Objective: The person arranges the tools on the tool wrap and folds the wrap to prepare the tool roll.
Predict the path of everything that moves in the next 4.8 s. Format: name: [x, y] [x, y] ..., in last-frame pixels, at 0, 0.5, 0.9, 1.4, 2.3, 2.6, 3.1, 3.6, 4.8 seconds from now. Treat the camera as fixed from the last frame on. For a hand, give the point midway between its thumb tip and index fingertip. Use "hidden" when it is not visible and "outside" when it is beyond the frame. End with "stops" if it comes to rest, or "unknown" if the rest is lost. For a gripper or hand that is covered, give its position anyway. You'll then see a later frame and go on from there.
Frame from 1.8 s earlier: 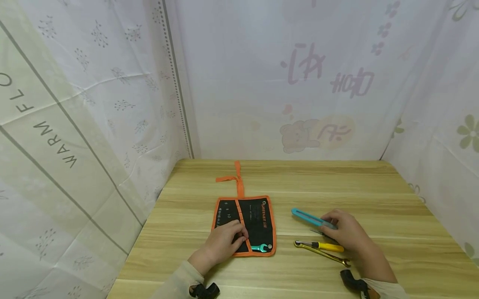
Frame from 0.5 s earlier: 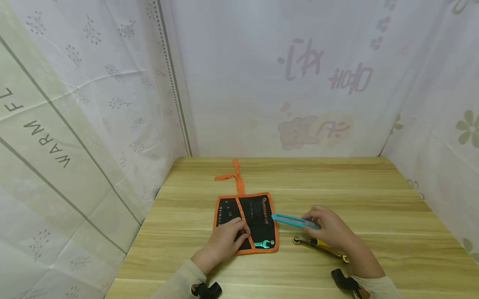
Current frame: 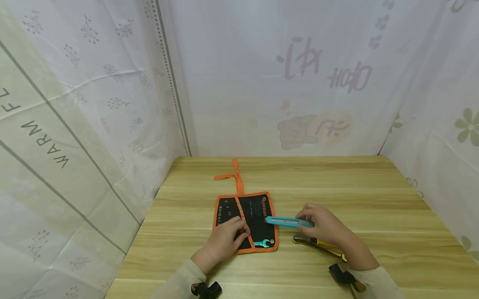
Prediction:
blue utility knife: [288, 222] [282, 223] [276, 226] [272, 228] [267, 230] [268, 230] [269, 231] [268, 231] [260, 231]
right hand: [291, 226] [284, 227] [278, 230] [273, 231] [267, 233] [270, 232] [276, 233] [278, 232] [268, 234]

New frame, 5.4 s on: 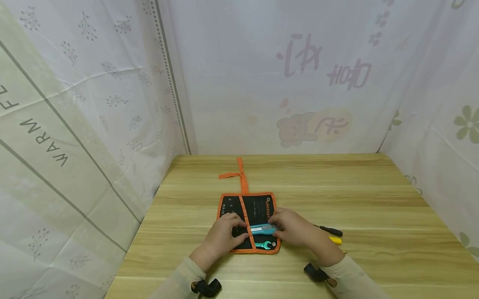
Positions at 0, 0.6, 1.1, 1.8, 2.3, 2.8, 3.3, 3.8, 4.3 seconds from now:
left hand: [243, 233] [243, 233] [243, 233] [243, 233] [242, 233] [240, 228] [242, 225] stops
right hand: [264, 232] [261, 232] [260, 233] [260, 232] [261, 230] [263, 229] [275, 224] [290, 218] [306, 215]

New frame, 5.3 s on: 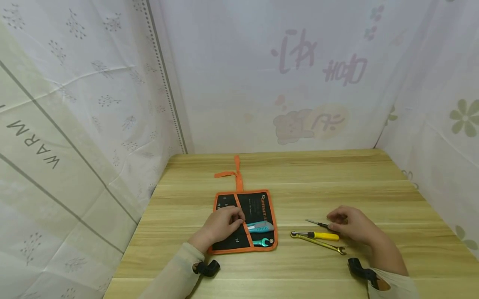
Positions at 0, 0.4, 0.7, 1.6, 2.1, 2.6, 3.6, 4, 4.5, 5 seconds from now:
black screwdriver: [324, 226] [324, 225] [323, 226] [322, 223] [317, 222] [313, 221] [298, 215] [293, 214] [285, 213] [279, 213]
right hand: [323, 223] [324, 227] [323, 229] [322, 226] [316, 225] [311, 225] [296, 217] [289, 216] [283, 215] [276, 216]

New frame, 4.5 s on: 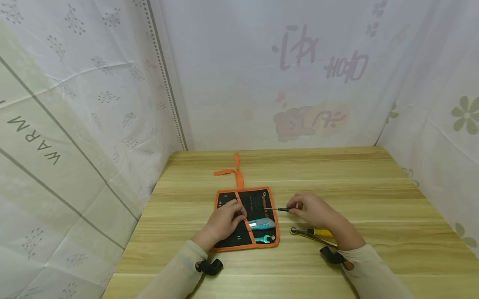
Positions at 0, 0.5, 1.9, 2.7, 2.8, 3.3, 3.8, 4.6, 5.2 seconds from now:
black screwdriver: [286, 209] [280, 210] [263, 214] [259, 215] [259, 216] [257, 216] [254, 216] [252, 215] [250, 216]
right hand: [283, 212] [277, 213] [262, 215] [257, 216] [257, 216] [255, 216] [253, 216] [252, 217] [248, 217]

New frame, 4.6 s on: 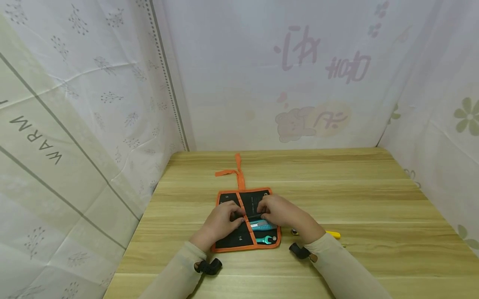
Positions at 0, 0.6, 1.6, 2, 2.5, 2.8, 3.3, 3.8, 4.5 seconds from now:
right hand: [254, 217] [249, 218] [247, 219] [247, 219] [253, 215] [265, 213] [287, 211] [304, 213] [322, 229]

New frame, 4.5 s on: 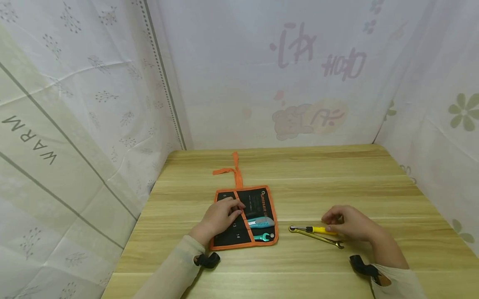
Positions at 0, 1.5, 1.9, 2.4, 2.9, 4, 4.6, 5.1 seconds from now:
yellow screwdriver: [315, 229] [314, 229] [315, 227] [308, 217] [304, 211] [281, 202] [271, 200] [265, 202]
right hand: [319, 226] [323, 233] [323, 231] [317, 222] [311, 217] [288, 206] [277, 203] [270, 203]

